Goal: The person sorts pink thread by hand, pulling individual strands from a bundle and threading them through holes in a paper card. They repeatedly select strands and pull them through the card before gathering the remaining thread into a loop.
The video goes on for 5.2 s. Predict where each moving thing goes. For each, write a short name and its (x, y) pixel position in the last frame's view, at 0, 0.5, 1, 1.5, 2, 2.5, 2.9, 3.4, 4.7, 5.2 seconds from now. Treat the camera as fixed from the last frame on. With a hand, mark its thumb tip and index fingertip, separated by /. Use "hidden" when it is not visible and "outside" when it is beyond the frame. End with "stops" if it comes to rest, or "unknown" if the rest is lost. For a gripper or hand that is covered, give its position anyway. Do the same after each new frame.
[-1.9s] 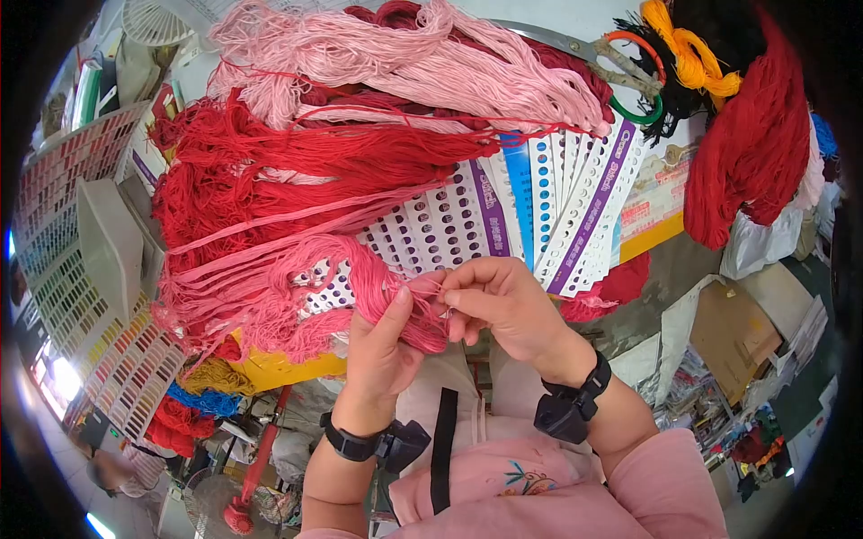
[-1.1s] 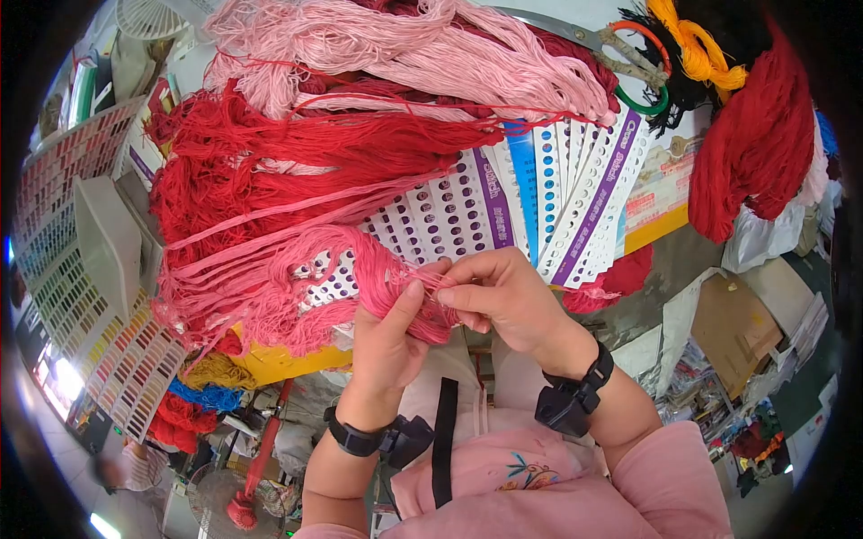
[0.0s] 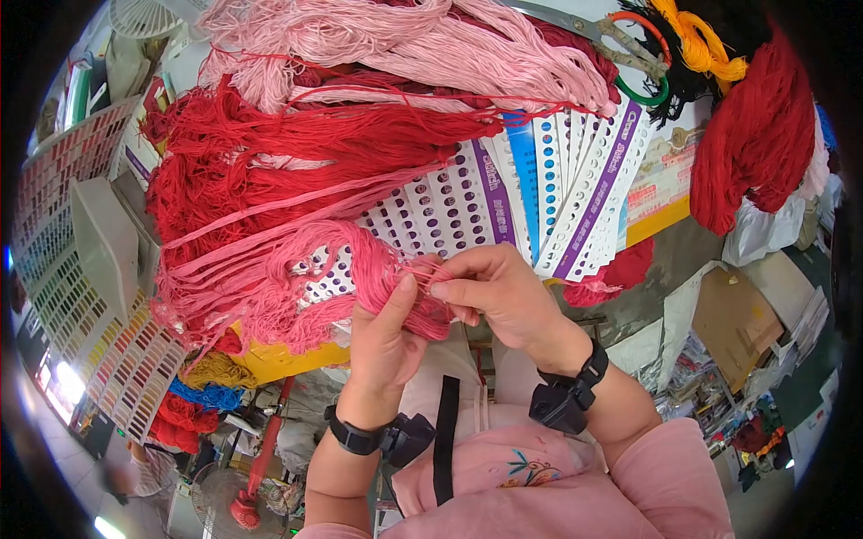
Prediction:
pink thread bundle: (371, 264) (280, 324) (403, 198) (426, 159) (402, 167) (251, 282) (335, 225) (377, 248) (277, 283) (440, 163)
pink thread strand: hidden (566, 234) (640, 132) (631, 144) (626, 141) (333, 200) hidden hidden hidden hidden
pink thread strand: hidden hidden hidden hidden hidden hidden hidden hidden (739, 174) (646, 161)
left hand: (407, 277)/(425, 259) (214, 371)/(217, 360) (464, 185)/(470, 176) (473, 167)/(476, 186) (410, 189)/(421, 167) (168, 267)/(172, 248) (360, 246)/(401, 237) (433, 256)/(455, 240) (278, 248)/(296, 229) (496, 160)/(495, 172)
right hand: (438, 286)/(436, 294) (768, 202)/(767, 207) (519, 145)/(522, 136) (495, 193)/(499, 151) (506, 174)/(504, 150) (486, 180)/(499, 136) (490, 208)/(496, 196) (471, 263)/(461, 273) (700, 174)/(697, 168) (535, 165)/(539, 139)

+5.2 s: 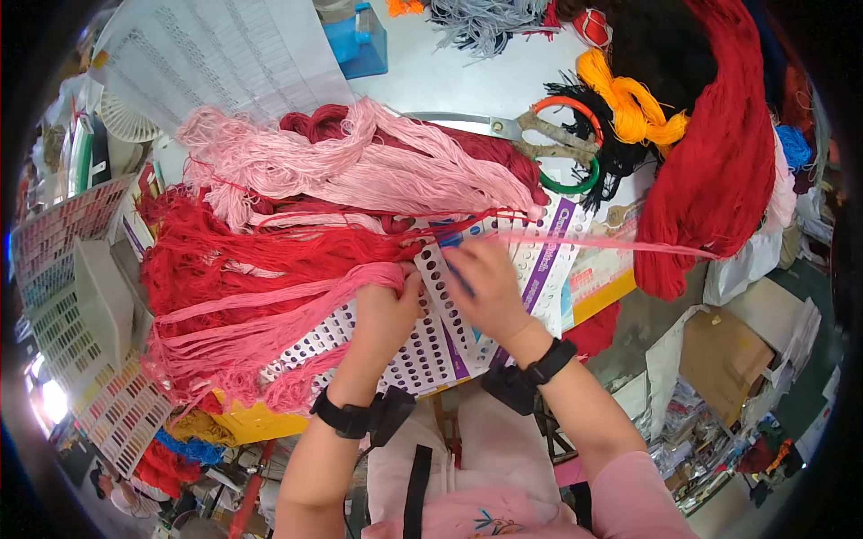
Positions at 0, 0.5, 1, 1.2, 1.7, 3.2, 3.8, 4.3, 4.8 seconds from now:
pink thread bundle: (371, 276) (356, 277) (358, 280) (355, 277) (365, 267) (239, 397) (284, 453) (302, 446) (312, 459)
pink thread strand: (587, 241) (570, 243) (562, 243) (556, 242) (554, 243) (267, 280) stops
left hand: (419, 272)/(420, 281) (386, 279)/(401, 273) (387, 295)/(409, 277) (382, 291)/(400, 279) (407, 256)/(402, 240) (266, 418)/(290, 410) (327, 472)/(362, 450) (331, 460)/(384, 452) (339, 471)/(391, 433)
right hand: (451, 276)/(451, 254) (445, 279)/(442, 252) (462, 265)/(453, 253) (458, 268)/(448, 257) (455, 269)/(448, 260) (436, 312)/(435, 266) (367, 483)/(362, 486) (366, 480)/(350, 461) (372, 485)/(367, 484)

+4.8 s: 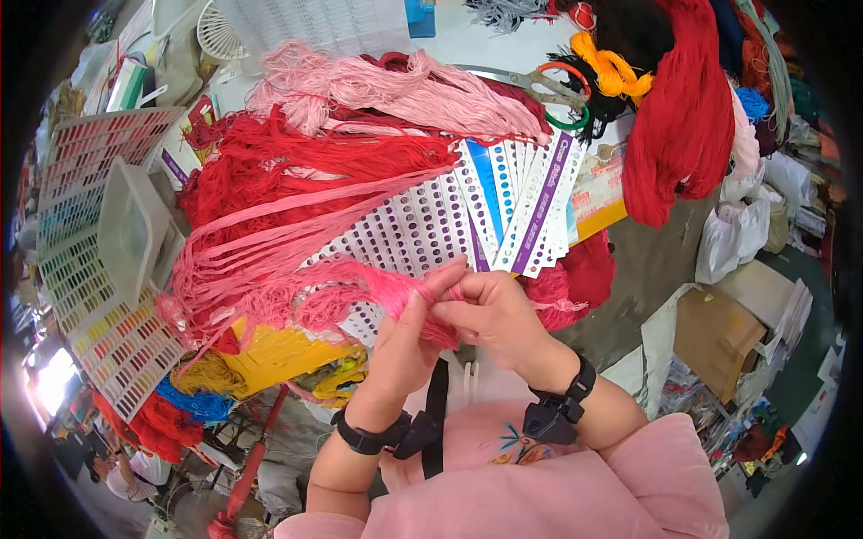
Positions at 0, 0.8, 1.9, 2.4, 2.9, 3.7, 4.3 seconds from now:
pink thread bundle: (382, 287) (393, 270) (263, 286) (455, 164) (460, 155) (381, 206) (395, 199)
pink thread strand: hidden (473, 273) (676, 175) (612, 153) (604, 158) (453, 168) (362, 154)
left hand: (411, 287)/(451, 266) (428, 283)/(452, 264) (220, 266)/(221, 250) (500, 173)/(494, 180) (496, 160)/(501, 169) (346, 161)/(348, 165) (420, 205)/(443, 207)
right hand: (438, 308)/(433, 309) (466, 281)/(460, 284) (736, 161)/(731, 152) (520, 155)/(524, 148) (506, 186)/(509, 154) (497, 175)/(505, 145) (498, 196)/(500, 187)

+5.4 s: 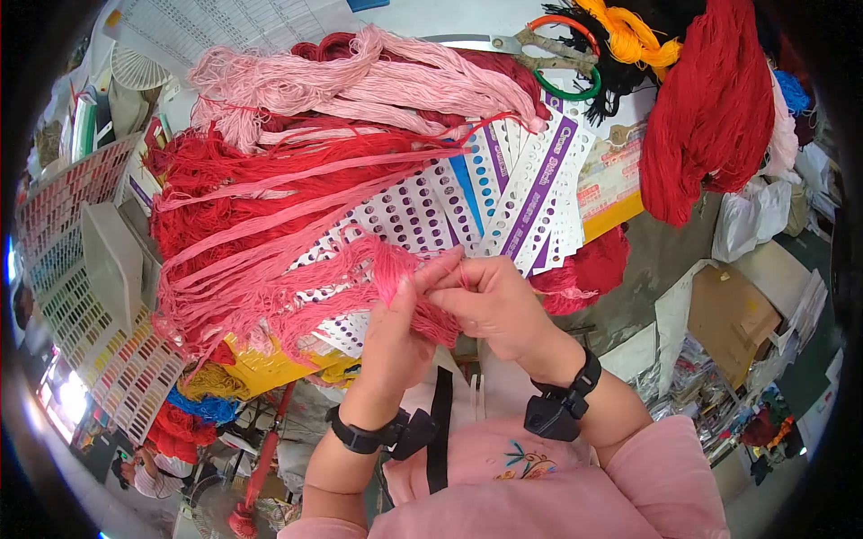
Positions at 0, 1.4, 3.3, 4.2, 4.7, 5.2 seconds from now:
pink thread bundle: (386, 265) (389, 263) (263, 326) (440, 155) (434, 144) (380, 200)
pink thread strand: hidden (447, 267) (564, 252) (634, 143) (620, 155) (481, 153)
left hand: (407, 276)/(459, 262) (409, 276)/(453, 259) (186, 360)/(188, 354) (496, 161)/(492, 167) (473, 154)/(478, 153) (379, 149)/(379, 145)
right hand: (435, 293)/(428, 293) (448, 301)/(438, 299) (770, 196)/(770, 208) (535, 140)/(544, 131) (513, 171)/(517, 141) (506, 161)/(513, 136)

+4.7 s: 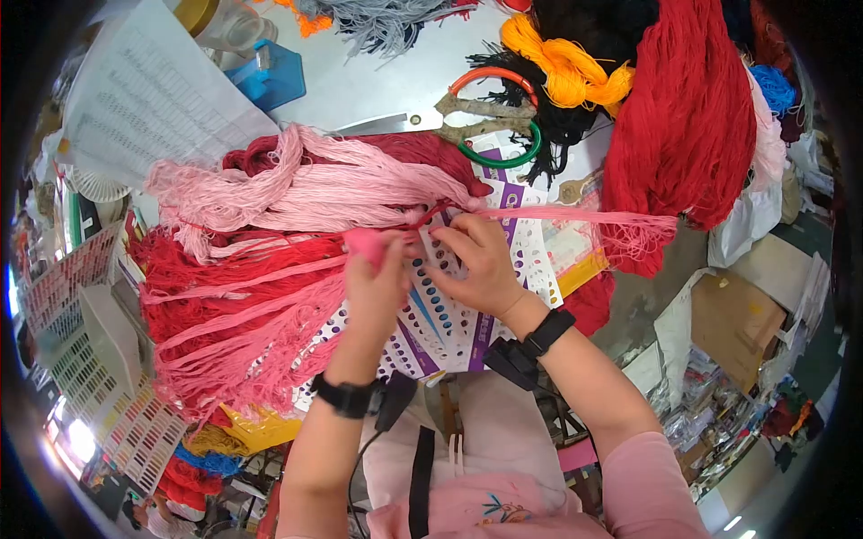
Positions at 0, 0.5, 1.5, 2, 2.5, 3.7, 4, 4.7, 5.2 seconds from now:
pink thread bundle: (363, 245) (313, 313) (339, 344) (347, 355) (360, 354) (358, 348) (355, 346) (264, 365) (355, 277)
pink thread strand: (573, 214) (418, 240) (264, 274) (264, 274) (264, 274) (264, 274) (264, 274) hidden hidden
pink thread strand: hidden hidden hidden hidden hidden (407, 364) (403, 362) (545, 310) (610, 218)
left hand: (402, 250)/(409, 246) (303, 267)/(308, 256) (357, 371)/(389, 353) (383, 386)/(399, 370) (390, 384)/(407, 374) (372, 373)/(408, 363) (382, 376)/(406, 358) (196, 407)/(195, 399) (411, 261)/(424, 260)
right hand: (442, 265)/(443, 233) (435, 254)/(438, 227) (391, 383)/(386, 386) (409, 398)/(400, 396) (422, 394)/(411, 393) (415, 389)/(401, 380) (412, 392)/(403, 389) (750, 248)/(750, 260) (501, 226)/(504, 222)

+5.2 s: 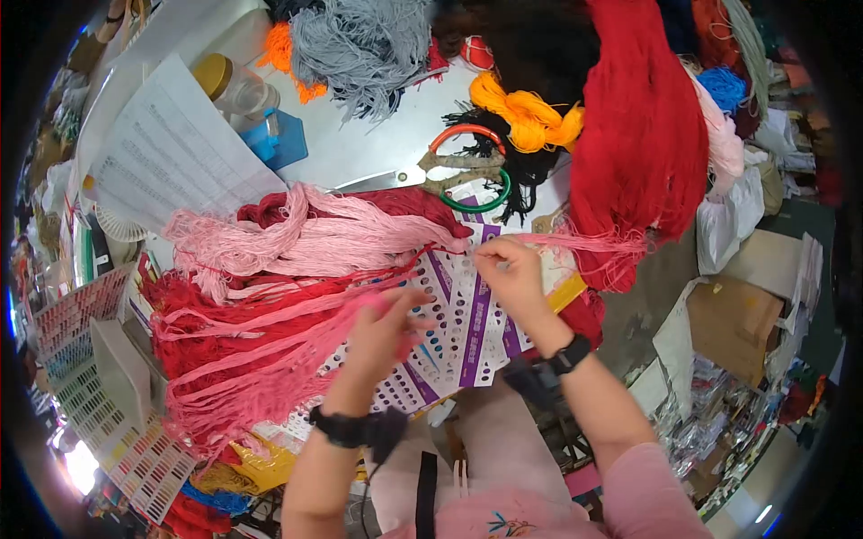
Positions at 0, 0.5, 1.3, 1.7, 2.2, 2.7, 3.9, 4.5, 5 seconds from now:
pink thread bundle: (359, 313) (388, 275) (380, 279) (377, 301) (373, 303) (293, 358) (360, 377) (365, 381) (371, 373)
pink thread strand: (573, 243) (556, 233) (547, 246) (528, 245) (501, 245) (352, 301) (284, 288) stops
left hand: (405, 297)/(417, 295) (429, 279)/(426, 283) (393, 288)/(406, 271) (392, 344)/(402, 326) (411, 333)/(423, 314) (243, 324)/(250, 329) (382, 403)/(410, 390) (383, 403)/(407, 393) (380, 395)/(414, 387)
right hand: (479, 261)/(482, 258) (462, 252)/(468, 242) (460, 275)/(453, 266) (462, 275)/(459, 268) (468, 275)/(459, 266) (437, 283)/(436, 260) (423, 413)/(415, 412) stops

